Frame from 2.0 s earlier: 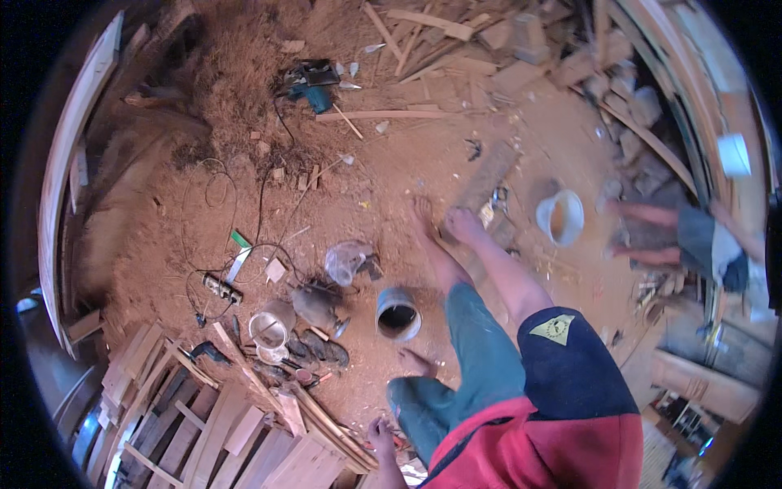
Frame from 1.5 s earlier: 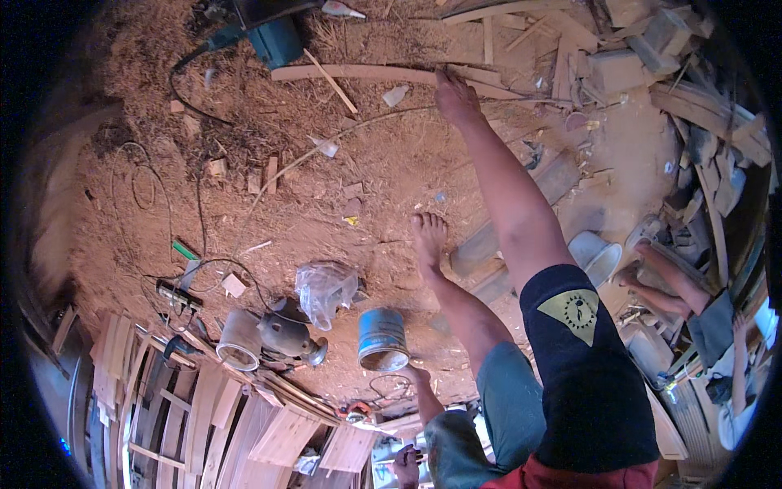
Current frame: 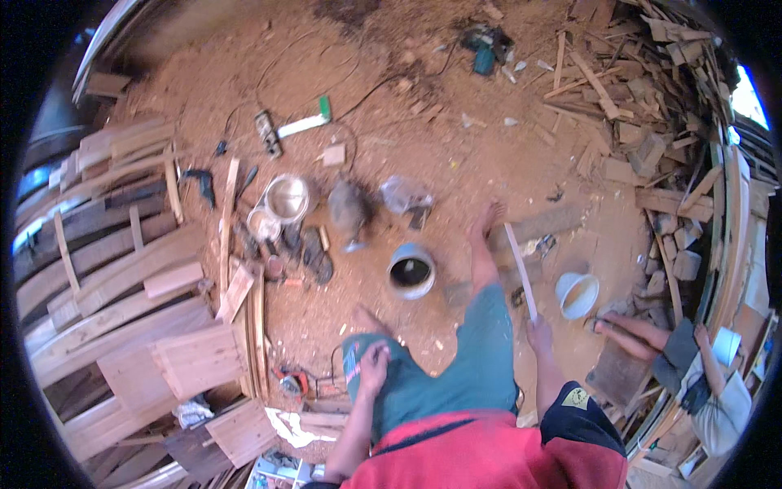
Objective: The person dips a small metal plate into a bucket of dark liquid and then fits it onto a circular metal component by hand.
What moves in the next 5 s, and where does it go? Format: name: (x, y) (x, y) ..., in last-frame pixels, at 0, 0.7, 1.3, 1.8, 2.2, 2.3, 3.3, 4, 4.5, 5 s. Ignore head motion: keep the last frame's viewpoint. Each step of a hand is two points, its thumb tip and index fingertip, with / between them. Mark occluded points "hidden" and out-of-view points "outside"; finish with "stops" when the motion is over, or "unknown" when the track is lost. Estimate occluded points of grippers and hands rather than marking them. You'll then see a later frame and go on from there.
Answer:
long flat wooden strip: (522, 271) (410, 339) (402, 279) stops
cigarette: hidden hidden (333, 410) (355, 377) (379, 340) (377, 340) hidden hidden hidden hidden
left hand: (385, 350)/(385, 344) (325, 397)/(326, 394) (339, 406)/(340, 403) (351, 398)/(343, 385) (351, 384)/(348, 373) (346, 379)/(344, 368) (348, 324)/(360, 310) (344, 318)/(361, 312) (353, 333)/(368, 324) (354, 326)/(369, 317)
right hand: (529, 321)/(534, 316) (425, 374)/(429, 363) (434, 365)/(438, 356) (416, 380)/(416, 385) (374, 341)/(379, 336) (372, 340)/(376, 334) (429, 264)/(430, 253) (439, 252)/(437, 243) (442, 248)/(441, 241) (432, 250)/(428, 244)

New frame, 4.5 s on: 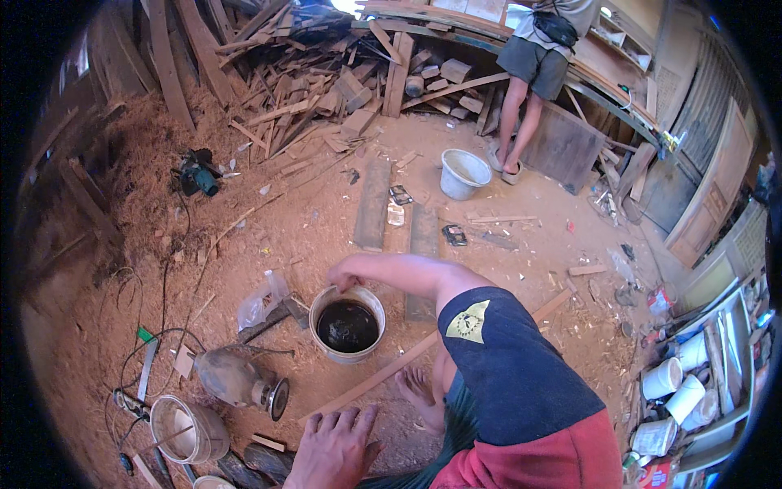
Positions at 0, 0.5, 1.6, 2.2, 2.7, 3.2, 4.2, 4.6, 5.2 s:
thin wooden glue stick: (169, 438) (169, 438) (169, 438) (169, 438) (169, 438) (169, 438) (174, 438) (143, 424) (203, 460)
left hand: (388, 448)/(376, 410) (378, 443)/(367, 405) (361, 439)/(359, 401) (371, 445)/(366, 415) (368, 434)/(354, 399) (370, 437)/(353, 410) (149, 453)/(150, 459) (112, 431)/(117, 429) (219, 468)/(220, 467)
right hand: (343, 294)/(337, 296) (340, 306)/(333, 312) (338, 306)/(334, 305) (336, 307)/(320, 308) (296, 294)/(279, 294) (292, 291)/(277, 291) (293, 281)/(282, 281) (295, 272)/(285, 271) (234, 376)/(231, 371)

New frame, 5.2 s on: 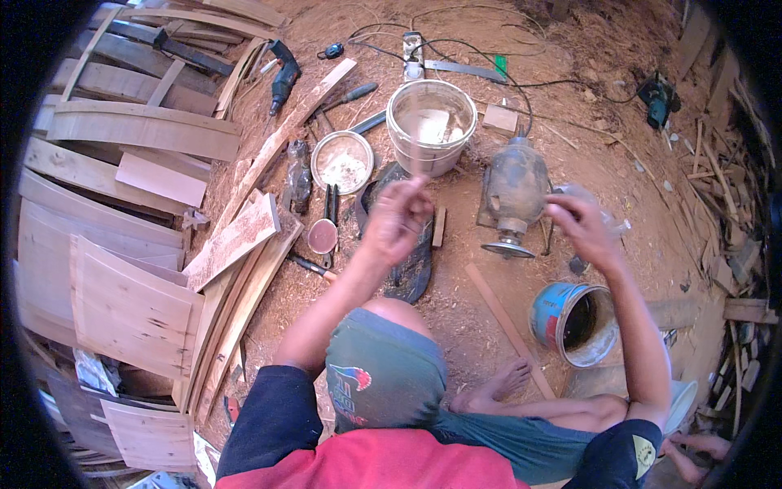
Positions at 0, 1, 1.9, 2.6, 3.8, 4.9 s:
thin wooden glue stick: (415, 156) (621, 164) (607, 159) (602, 159) (525, 143) (525, 143)
round white bucket lid: (342, 163) (338, 165) (256, 123) (437, 110) stops
left hand: (416, 182)/(416, 182) (317, 148)/(314, 148) (270, 145)/(261, 145) (428, 146)/(425, 133) (433, 140)/(444, 120) (413, 99)/(417, 82)
right hand: (552, 211)/(549, 201) (605, 190)/(592, 199) (596, 183)/(585, 195) (582, 184)/(573, 195) (535, 139)/(539, 134) (568, 230)/(572, 222)

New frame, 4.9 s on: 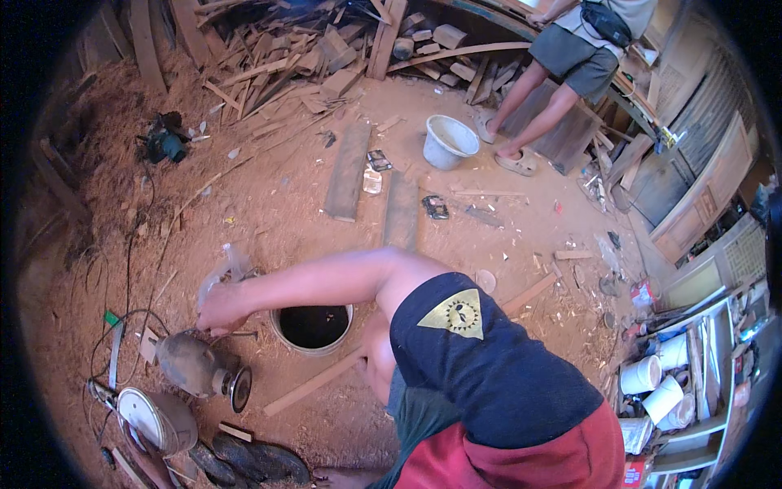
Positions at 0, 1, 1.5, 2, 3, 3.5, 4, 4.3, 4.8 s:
left hand: (135, 431)/(123, 421) (162, 391)/(153, 382) (171, 396)/(161, 389) (174, 396)/(164, 390) (185, 405)/(174, 394) (193, 407)/(180, 395) (173, 411)/(157, 406) (174, 421)/(158, 414) (168, 423)/(151, 422)
right hand: (218, 336)/(214, 327) (241, 310)/(241, 305) (258, 304)/(259, 295) (262, 301)/(261, 293) (236, 319)/(233, 313) (232, 323)/(224, 321) (229, 326)/(221, 324) (227, 337)/(221, 334) (214, 325)/(211, 321)

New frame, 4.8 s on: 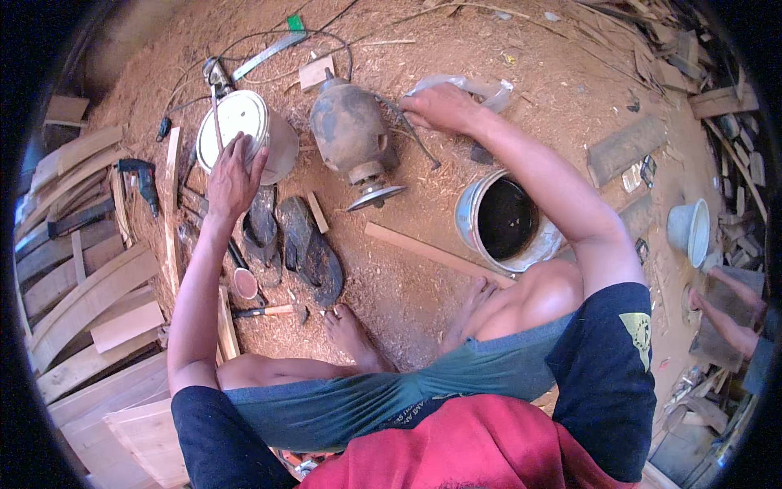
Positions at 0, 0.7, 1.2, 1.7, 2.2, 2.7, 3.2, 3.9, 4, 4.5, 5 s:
long flat wooden strip: (445, 258) (445, 258) (445, 258) (482, 274) (487, 268) (469, 261) (451, 238) (445, 241) stops
small metal plate: hidden hidden hidden hidden hidden hidden (504, 296) (520, 259) (521, 259) (521, 260) (535, 238)
left hand: (263, 152)/(243, 136) (297, 171)/(293, 148) (387, 254)/(408, 237) (400, 245)/(422, 231) (415, 220)/(430, 206) (409, 246)/(438, 231) (409, 249)/(432, 233) (374, 199)/(376, 182) (372, 203)/(371, 192) (371, 197)/(370, 180) (246, 94)/(239, 81)
right hand: (414, 116)/(413, 110) (486, 116)/(485, 105) (536, 171)/(541, 162) (539, 257)/(541, 246) (535, 369)/(544, 359) (502, 365)/(511, 353) (501, 307)/(506, 294) (515, 253)/(519, 240) (513, 251)/(518, 238) (514, 247)/(519, 233) (537, 212)/(543, 202)

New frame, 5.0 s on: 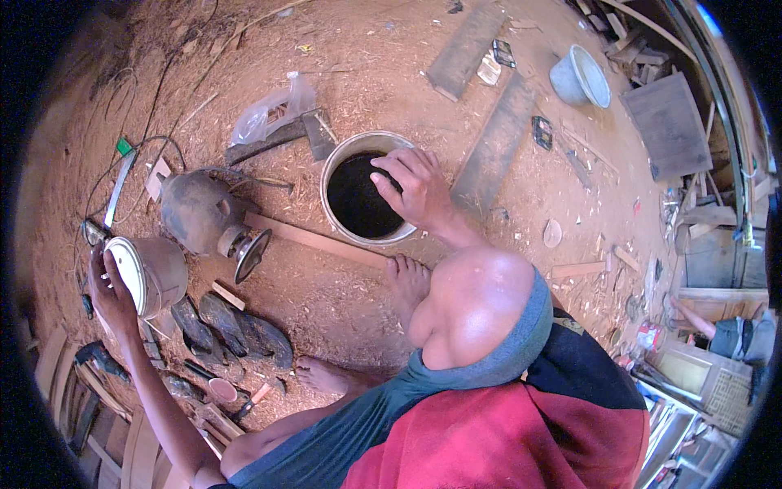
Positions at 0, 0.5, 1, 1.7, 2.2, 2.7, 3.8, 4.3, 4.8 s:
small metal plate: (396, 199) (394, 170) hidden hidden hidden hidden hidden hidden hidden
left hand: (106, 253)/(98, 244) (80, 276)/(74, 269) (264, 333)/(254, 327) (334, 352)/(325, 341) (223, 253)/(202, 239) (225, 239)/(212, 230) (341, 481)/(331, 484) (340, 482)/(332, 484) (273, 435)/(271, 431)
right hand: (383, 174)/(384, 160) (372, 160)/(372, 147) (305, 163)/(303, 152) (394, 175)/(385, 164) (398, 188)/(393, 170) (397, 184)/(385, 174) (319, 235)/(314, 213) (258, 302)/(229, 295) (260, 260)/(244, 259)

